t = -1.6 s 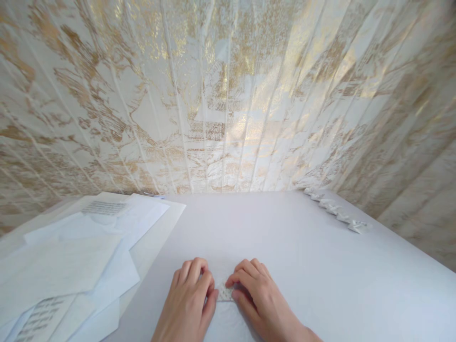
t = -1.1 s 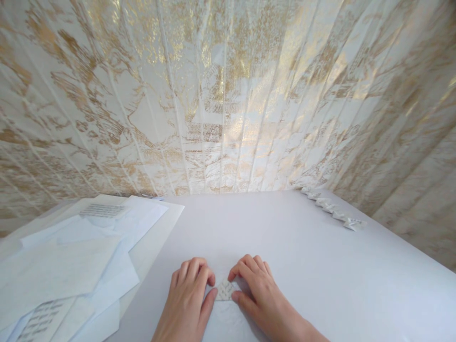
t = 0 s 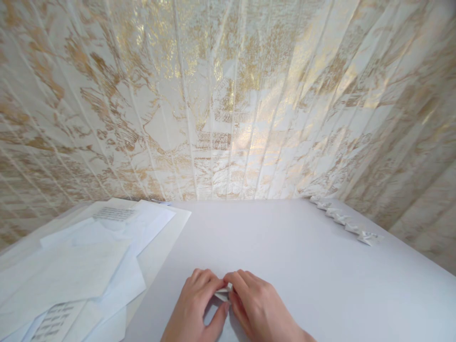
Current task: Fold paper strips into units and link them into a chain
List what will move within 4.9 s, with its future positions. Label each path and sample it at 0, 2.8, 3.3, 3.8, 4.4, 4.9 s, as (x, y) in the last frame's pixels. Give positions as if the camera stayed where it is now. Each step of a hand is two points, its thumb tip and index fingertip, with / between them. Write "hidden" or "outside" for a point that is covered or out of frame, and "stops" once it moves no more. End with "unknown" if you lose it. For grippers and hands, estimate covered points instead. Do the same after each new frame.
small folded printed paper unit: (224, 292) (228, 300) (230, 303) (231, 305) (230, 302) (230, 300)
right hand: (239, 293)/(226, 292) (241, 311)/(233, 304) (238, 294)/(236, 298) (241, 295)/(232, 288) (249, 298)/(228, 284) (248, 296)/(228, 286)

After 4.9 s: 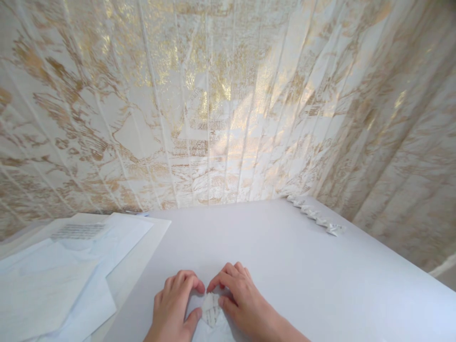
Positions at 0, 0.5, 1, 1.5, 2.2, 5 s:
small folded printed paper unit: (211, 310) (206, 312) (211, 306) (210, 320) (210, 310) (208, 318)
right hand: (229, 303)/(208, 296) (219, 314)/(215, 305) (227, 308)/(217, 314) (217, 319)/(214, 320) (222, 307)/(220, 306) (219, 317)/(212, 313)

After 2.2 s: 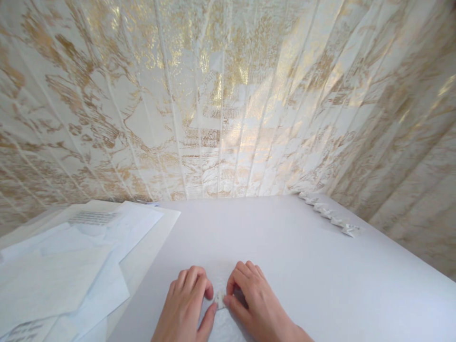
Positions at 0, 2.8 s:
right hand: (232, 298)/(230, 298) (229, 307)/(222, 304)

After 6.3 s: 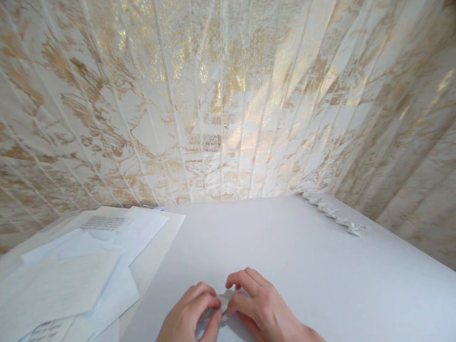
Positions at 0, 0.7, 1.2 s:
left hand: (215, 308)/(220, 316) (210, 310)/(218, 311) (203, 312)/(220, 304)

